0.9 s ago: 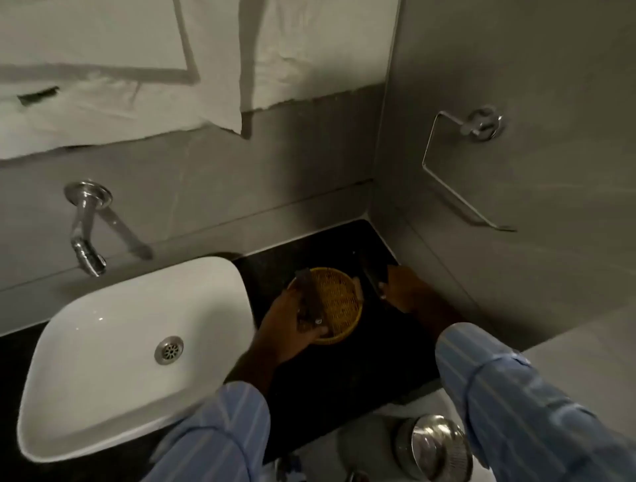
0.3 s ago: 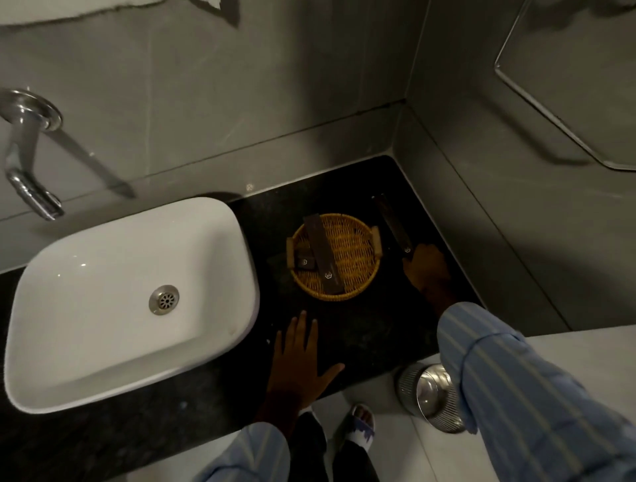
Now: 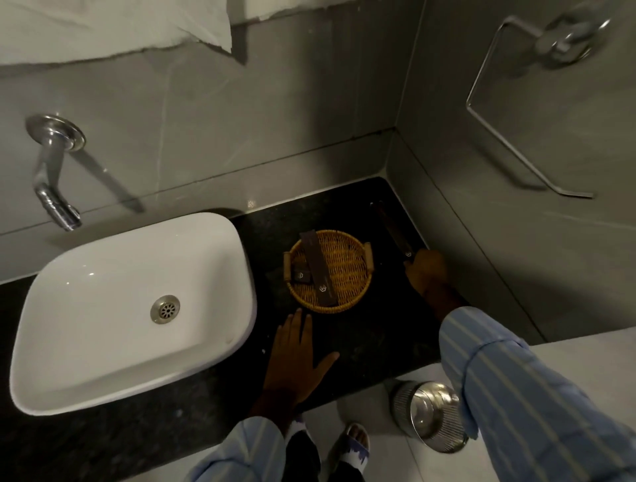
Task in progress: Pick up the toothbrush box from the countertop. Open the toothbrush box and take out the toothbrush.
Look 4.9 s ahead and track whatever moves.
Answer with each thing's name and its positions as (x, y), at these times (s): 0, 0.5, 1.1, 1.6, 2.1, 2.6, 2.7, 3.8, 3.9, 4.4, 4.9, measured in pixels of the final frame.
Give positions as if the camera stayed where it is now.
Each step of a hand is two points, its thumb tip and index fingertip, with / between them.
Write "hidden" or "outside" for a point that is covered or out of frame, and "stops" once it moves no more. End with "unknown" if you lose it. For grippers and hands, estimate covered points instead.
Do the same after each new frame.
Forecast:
long brown toothbrush box: (395, 232) (370, 161) (368, 41) (366, 16) (387, 4) outside outside outside outside outside outside
small red and blue toothpaste tube: hidden hidden hidden hidden hidden hidden hidden outside (325, 6) (321, 12) (302, 26)
left hand: (339, 348)/(309, 310) (341, 192)/(294, 152) outside outside outside outside outside outside outside outside/(317, 13) (298, 11)/(297, 44)
right hand: (408, 261)/(418, 264) (405, 203)/(414, 197) (433, 86)/(436, 58) (445, 48)/(456, 9) outside outside outside outside outside outside outside

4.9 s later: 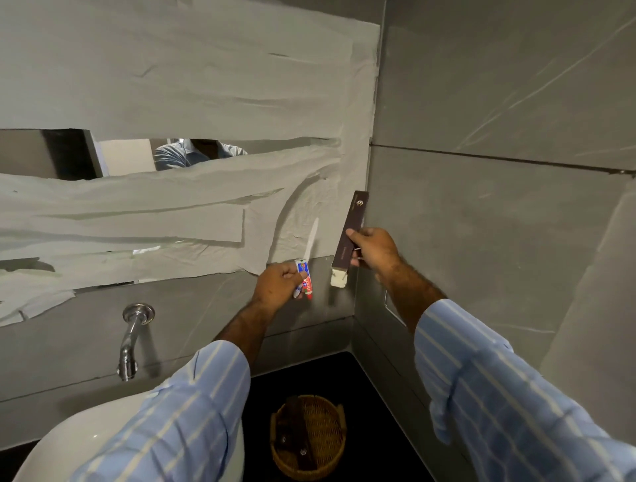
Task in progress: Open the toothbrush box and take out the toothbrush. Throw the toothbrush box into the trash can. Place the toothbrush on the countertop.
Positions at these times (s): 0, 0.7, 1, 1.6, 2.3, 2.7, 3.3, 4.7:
long brown toothbrush box: (351, 233) (401, 444) outside outside outside outside outside hidden
white toothbrush: (308, 253) (362, 433) outside outside outside outside (364, 407) (329, 416)
small red and blue toothpaste tube: (305, 278) (357, 467) outside outside outside outside (332, 380) (312, 403)
left hand: (304, 274)/(303, 284) (358, 466)/(357, 461) outside outside outside outside (336, 383)/(331, 376) (314, 398)/(312, 385)
right hand: (350, 232)/(347, 237) (406, 458)/(403, 456) outside outside outside outside (362, 394)/(359, 371) (332, 397)/(333, 384)

